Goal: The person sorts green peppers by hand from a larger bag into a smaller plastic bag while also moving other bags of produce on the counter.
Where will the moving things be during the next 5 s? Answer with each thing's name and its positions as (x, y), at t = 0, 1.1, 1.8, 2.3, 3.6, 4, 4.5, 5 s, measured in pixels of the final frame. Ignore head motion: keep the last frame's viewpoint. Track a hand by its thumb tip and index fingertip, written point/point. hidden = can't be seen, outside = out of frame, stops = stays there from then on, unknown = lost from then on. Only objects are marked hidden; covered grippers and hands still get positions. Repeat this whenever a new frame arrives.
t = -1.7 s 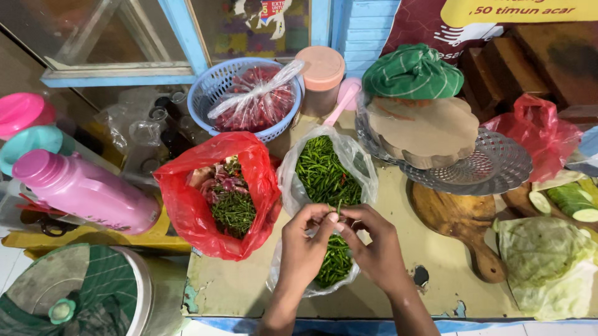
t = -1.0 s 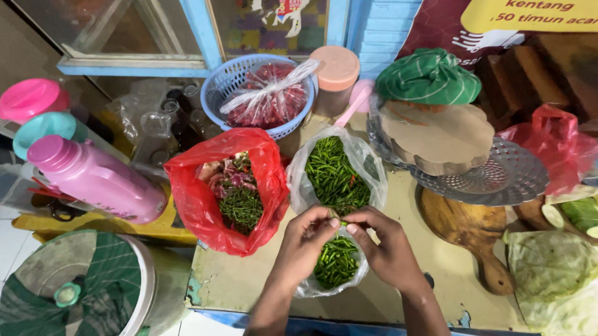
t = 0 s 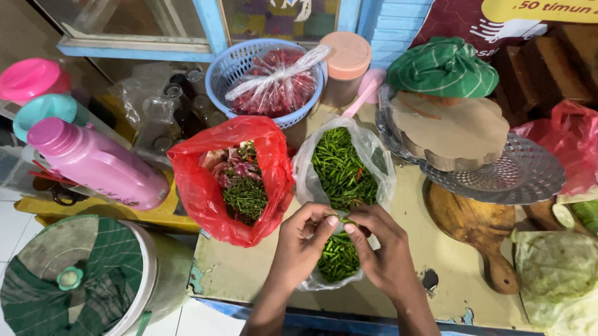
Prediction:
left hand: (334, 220)/(334, 218) (234, 195)/(222, 183) (300, 231)/(301, 219) (311, 235)/(303, 217) (337, 171)/(335, 168) (341, 177)/(340, 176) (336, 186)/(341, 174) (351, 186)/(347, 180)
right hand: (350, 228)/(350, 219) (350, 247)/(348, 233) (355, 245)/(355, 229) (353, 246)/(353, 232) (371, 242)/(370, 229) (377, 239)/(375, 230) (374, 237)/(372, 229) (367, 220)/(368, 206)

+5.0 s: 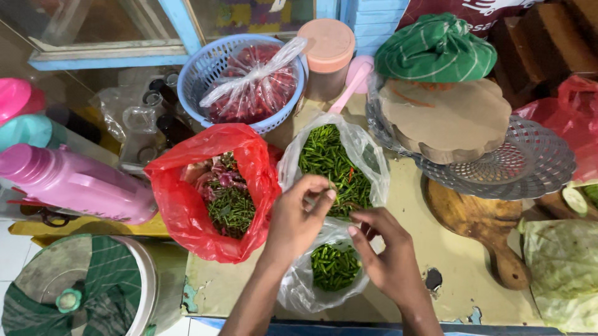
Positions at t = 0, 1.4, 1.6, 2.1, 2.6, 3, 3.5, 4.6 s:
left hand: (332, 195)/(329, 188) (292, 215)/(293, 210) (332, 195)/(326, 191) (330, 195)/(325, 186) (326, 176)/(320, 166) (322, 181)/(318, 175) (315, 173)/(313, 170) (319, 176)/(317, 173)
right hand: (352, 232)/(353, 216) (349, 255)/(357, 226) (355, 257)/(363, 227) (359, 256)/(360, 236) (338, 192)/(340, 175) (331, 181)/(332, 172) (343, 175)/(345, 170) (331, 181)/(330, 175)

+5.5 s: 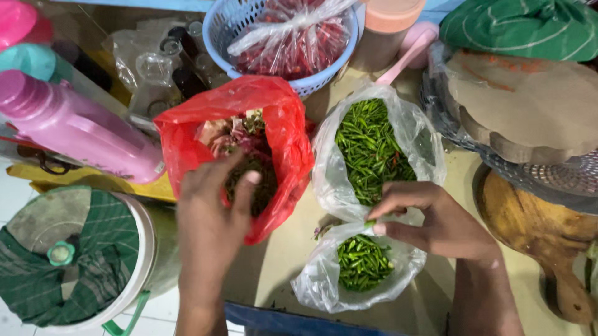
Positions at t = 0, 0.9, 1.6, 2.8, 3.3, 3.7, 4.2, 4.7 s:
large clear plastic bag of green chilies: (376, 152) (376, 152) (376, 152) (459, 164) (539, 260) (537, 298) stops
small clear plastic bag of green chilies: (359, 266) (359, 266) (359, 266) (359, 266) (359, 266) (352, 258) (357, 235) (374, 148)
left hand: (252, 177)/(237, 153) (347, 250)/(343, 240) (267, 229)/(270, 220) (427, 185)/(402, 187) (461, 289)/(444, 243) (322, 270)/(316, 261) (313, 209)/(323, 211) (346, 133)/(341, 135)
right hand: (377, 233)/(373, 219) (355, 254)/(352, 217) (356, 285)/(351, 268) outside outside (392, 296)/(412, 259) (409, 241)/(409, 242) (434, 111)/(418, 111)

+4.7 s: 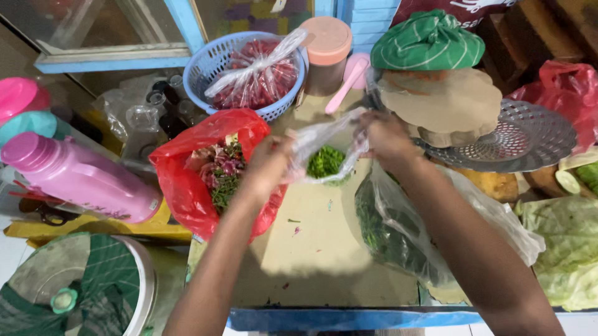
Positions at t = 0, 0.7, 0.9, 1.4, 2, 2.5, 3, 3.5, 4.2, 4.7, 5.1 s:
large clear plastic bag of green chilies: (430, 229) (430, 229) (430, 229) (430, 229) (431, 224) (350, 231) (358, 241) stops
small clear plastic bag of green chilies: (325, 155) (324, 151) (324, 153) (349, 142) (339, 152) (339, 152) (339, 152) (332, 145) (332, 144) (331, 160) (331, 154)
left hand: (296, 142)/(295, 146) (283, 138)/(288, 137) (279, 130)/(282, 133) (352, 142)/(330, 140) (347, 200)/(356, 198) (276, 205)/(281, 209) (283, 185)/(270, 184) (315, 131)/(321, 125) (307, 126)/(311, 132) (296, 141)/(303, 148) (321, 188)/(267, 167)
right hand: (362, 121)/(352, 123) (363, 126)/(362, 123) (361, 115)/(365, 121) (387, 148)/(400, 118) (542, 197)/(533, 191) (462, 171)/(449, 175) (417, 219)/(422, 181) (362, 150)/(352, 149) (371, 129)/(360, 129) (368, 145)/(355, 147) (427, 182)/(428, 154)

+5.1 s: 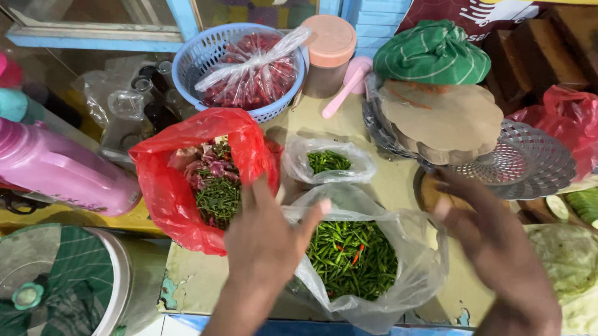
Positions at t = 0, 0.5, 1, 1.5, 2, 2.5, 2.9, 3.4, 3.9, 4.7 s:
large clear plastic bag of green chilies: (360, 257) (348, 239) (347, 246) (342, 240) (347, 247) (341, 239) (348, 233) stops
green chili pepper: hidden hidden hidden hidden hidden hidden hidden hidden (364, 158) (356, 143)
left hand: (324, 208)/(266, 179) (269, 224)/(278, 223) (279, 212)/(286, 225) (274, 215)/(272, 216) (331, 290)/(289, 210) (324, 290)/(283, 206) (333, 250)/(313, 201) (352, 207)/(345, 200) (363, 159)/(354, 151) (341, 187)/(341, 176)
right hand: (440, 211)/(442, 177) (412, 210)/(394, 205) (422, 225)/(411, 216) (408, 211)/(413, 200) (376, 277)/(393, 217) (369, 277)/(386, 207) (393, 254)/(399, 194) (370, 184)/(368, 149) (367, 168)/(365, 152) (364, 150)/(358, 138)

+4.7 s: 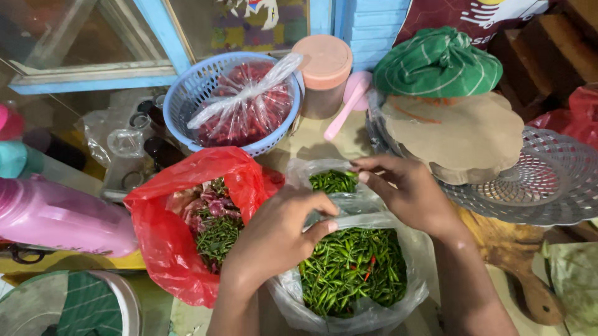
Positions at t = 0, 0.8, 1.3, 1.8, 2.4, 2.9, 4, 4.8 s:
green chili pepper: hidden hidden (355, 178) (352, 182) (349, 186) (349, 167) (346, 164) (348, 173)
left hand: (336, 231)/(335, 218) (349, 232)/(348, 231) (343, 179)/(339, 175) (343, 181)/(339, 174) (343, 187)/(345, 187) (339, 165)/(335, 164) (332, 167)/(329, 165) (334, 172)/(329, 172)
right hand: (361, 181)/(354, 167) (363, 191)/(355, 169) (352, 195)/(351, 175) (352, 193)/(347, 179) (363, 190)/(357, 191) (354, 180)/(354, 165) (354, 175)/(355, 163) (351, 181)/(354, 169)

